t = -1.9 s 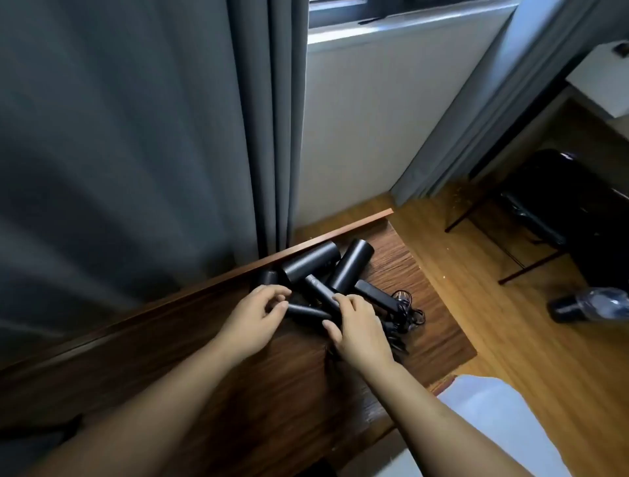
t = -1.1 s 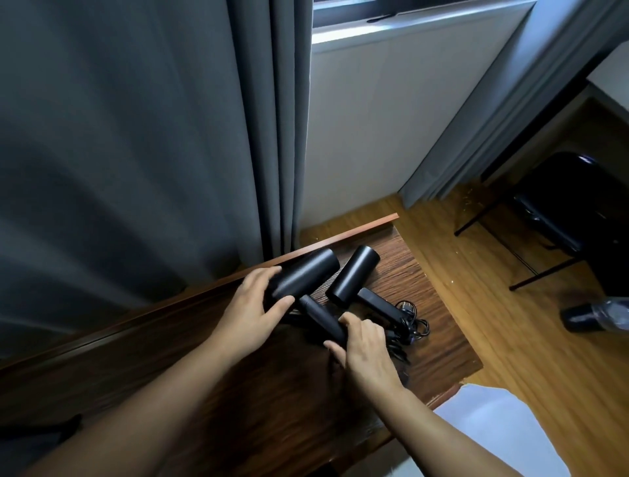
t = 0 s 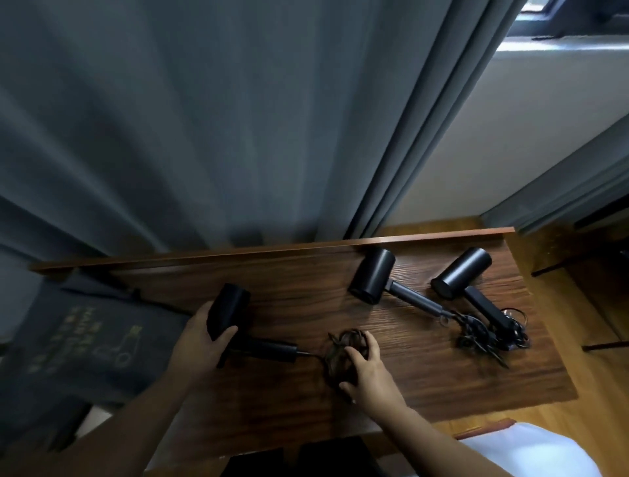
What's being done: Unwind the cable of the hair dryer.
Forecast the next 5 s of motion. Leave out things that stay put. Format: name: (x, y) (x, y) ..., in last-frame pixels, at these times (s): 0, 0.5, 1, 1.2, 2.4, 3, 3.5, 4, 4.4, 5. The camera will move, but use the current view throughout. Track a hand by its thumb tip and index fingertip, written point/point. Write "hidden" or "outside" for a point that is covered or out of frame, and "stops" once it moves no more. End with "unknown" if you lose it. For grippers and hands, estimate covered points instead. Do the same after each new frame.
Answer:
black hair dryer: (231, 321) (203, 315) (218, 318) (231, 334) (208, 354) stops
black hair dryer power cord with plug: (343, 358) (310, 327) (312, 325) (311, 326) (308, 321) (303, 315) (300, 318) (285, 346) (295, 341) (309, 343)
left hand: (236, 326)/(219, 302) (207, 315)/(190, 293) (209, 314)/(194, 296) (234, 326)/(224, 306) (298, 328)/(301, 306) (285, 332)/(295, 317) (278, 329)/(291, 319) (259, 324)/(271, 321) (262, 322)/(274, 313) (292, 333)/(297, 335)
right hand: (340, 384)/(345, 344) (316, 344)/(304, 305) (312, 350)/(318, 307) (323, 344)/(330, 304) (316, 324)/(314, 313) (314, 322)/(311, 303) (316, 326)/(304, 317) (323, 316)/(313, 311) (295, 348)/(290, 334) (306, 332)/(302, 342)

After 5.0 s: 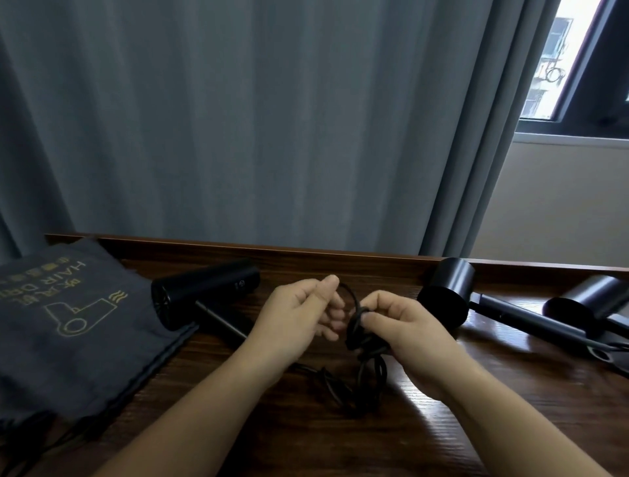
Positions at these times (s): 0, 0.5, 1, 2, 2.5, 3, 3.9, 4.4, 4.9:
left hand: (340, 285)/(345, 303) (355, 323)/(362, 310) (349, 311)/(359, 286) (343, 315)/(353, 306) (356, 316)/(368, 290) (336, 304)/(357, 298) (348, 317)/(362, 281) (350, 319)/(365, 283) (343, 311)/(361, 275)
right hand: (358, 314)/(352, 319) (359, 309)/(365, 281) (360, 315)/(361, 316) (370, 301)/(359, 306) (365, 311)/(358, 285) (375, 306)/(363, 293) (360, 315)/(356, 301) (369, 307)/(360, 321) (375, 297)/(361, 308)

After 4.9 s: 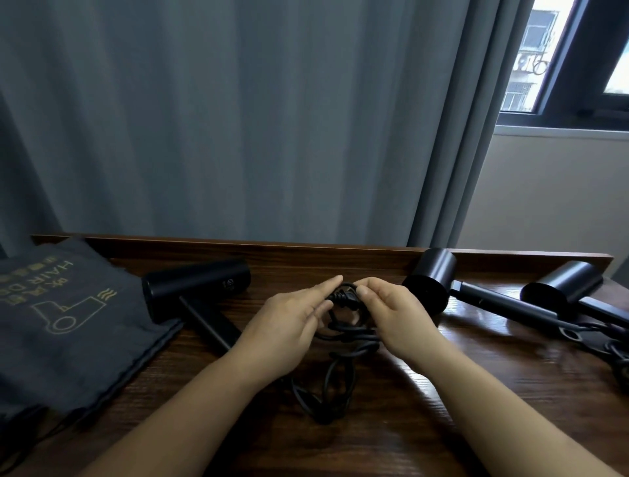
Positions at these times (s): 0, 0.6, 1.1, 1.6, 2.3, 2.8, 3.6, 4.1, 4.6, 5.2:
black hair dryer power cord with plug: (347, 339) (362, 336) (361, 335) (330, 314) (335, 321) (289, 319) (303, 302) (309, 301) (323, 303) (335, 306)
left hand: (327, 300)/(343, 265) (322, 277)/(315, 263) (359, 306)/(349, 268) (316, 275)/(330, 271) (307, 274)/(325, 274) (252, 255)/(268, 252) (284, 259)/(279, 252) (297, 263)/(288, 250) (318, 290)/(302, 235) (326, 285)/(317, 255)
right hand: (358, 286)/(344, 297) (375, 267)/(361, 273) (369, 270)/(367, 273) (368, 274)/(369, 281) (373, 278)/(349, 271) (341, 317)/(320, 327) (366, 291)/(361, 284) (371, 283)/(369, 278) (361, 290)/(355, 281) (347, 300)/(344, 282)

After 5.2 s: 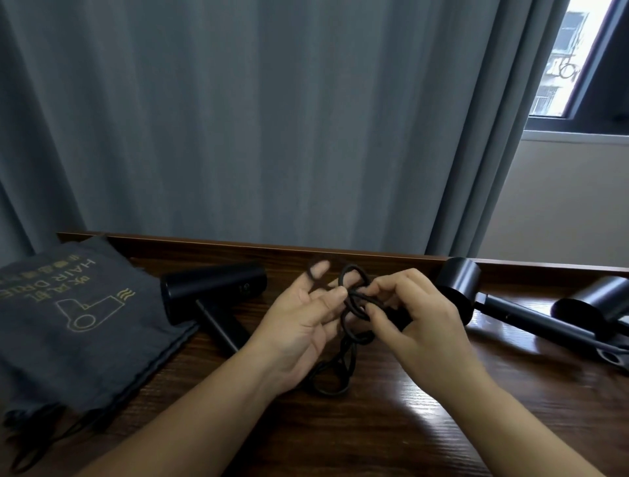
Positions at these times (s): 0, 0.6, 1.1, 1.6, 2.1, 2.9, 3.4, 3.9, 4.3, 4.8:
black hair dryer power cord with plug: (354, 317) (350, 312) (379, 337) (325, 317) (319, 316) (350, 325) (352, 336) (352, 318) (358, 320) (359, 332)
left hand: (345, 294)/(336, 262) (337, 289)/(310, 248) (375, 332)/(387, 292) (307, 273)/(319, 258) (290, 269)/(305, 247) (315, 260)/(351, 265) (338, 288)/(348, 283) (315, 280)/(326, 277) (323, 290)/(337, 294) (334, 295)/(351, 304)
right hand: (366, 311)/(365, 293) (367, 313)/(370, 289) (363, 323)/(386, 288) (399, 284)/(396, 295) (385, 325)/(364, 311) (373, 298)/(359, 297) (373, 298)/(366, 309) (384, 294)/(376, 304) (404, 285)/(393, 275) (382, 312)/(352, 283)

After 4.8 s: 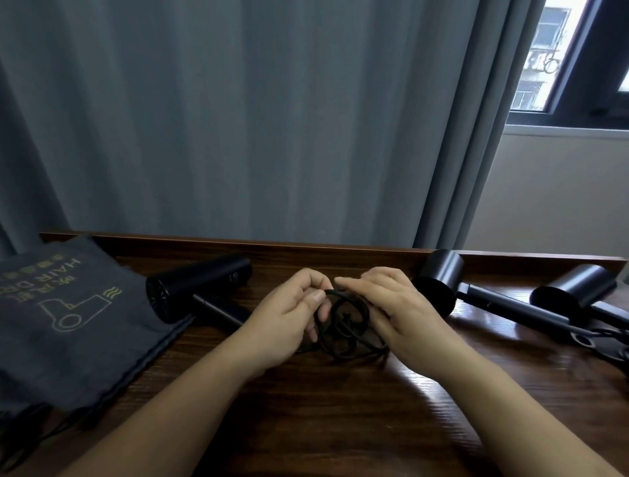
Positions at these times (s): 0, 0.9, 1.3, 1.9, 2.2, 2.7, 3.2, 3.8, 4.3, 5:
black hair dryer power cord with plug: (345, 323) (352, 338) (346, 316) (341, 321) (340, 332) (331, 318) (317, 304) (335, 321) (341, 327) (345, 331)
left hand: (320, 287)/(336, 295) (328, 295)/(345, 300) (307, 273)/(323, 274) (335, 318)/(340, 298) (326, 309)/(345, 294) (283, 257)/(299, 258) (276, 256)/(288, 238) (307, 278)/(334, 260) (337, 301)/(346, 308) (331, 296)/(336, 308)
right hand: (367, 304)/(338, 276) (358, 305)/(353, 307) (409, 260)/(399, 264) (413, 279)/(403, 265) (403, 285)/(389, 230) (437, 251)/(428, 227) (363, 292)/(350, 286) (349, 300)/(348, 297) (355, 298)/(343, 297) (356, 313)/(335, 277)

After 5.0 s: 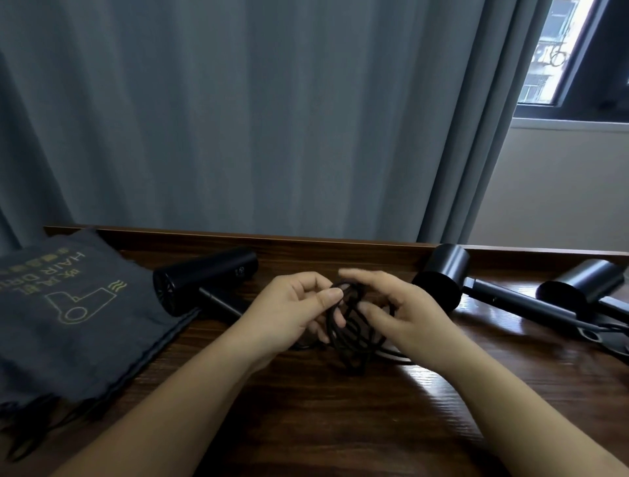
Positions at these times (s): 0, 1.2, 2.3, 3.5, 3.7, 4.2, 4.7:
black hair dryer power cord with plug: (351, 325) (321, 284) (341, 305) (344, 306) (351, 311) (339, 301) (324, 287)
left hand: (336, 290)/(342, 302) (299, 257)/(306, 243) (335, 299)/(311, 297) (330, 293)/(312, 288) (344, 319)/(329, 307) (309, 256)/(311, 283) (276, 237)/(285, 256)
right hand: (361, 307)/(341, 271) (415, 284)/(396, 280) (405, 277)/(391, 229) (424, 271)/(415, 255) (376, 296)/(352, 255) (431, 248)/(419, 240) (407, 281)/(394, 266)

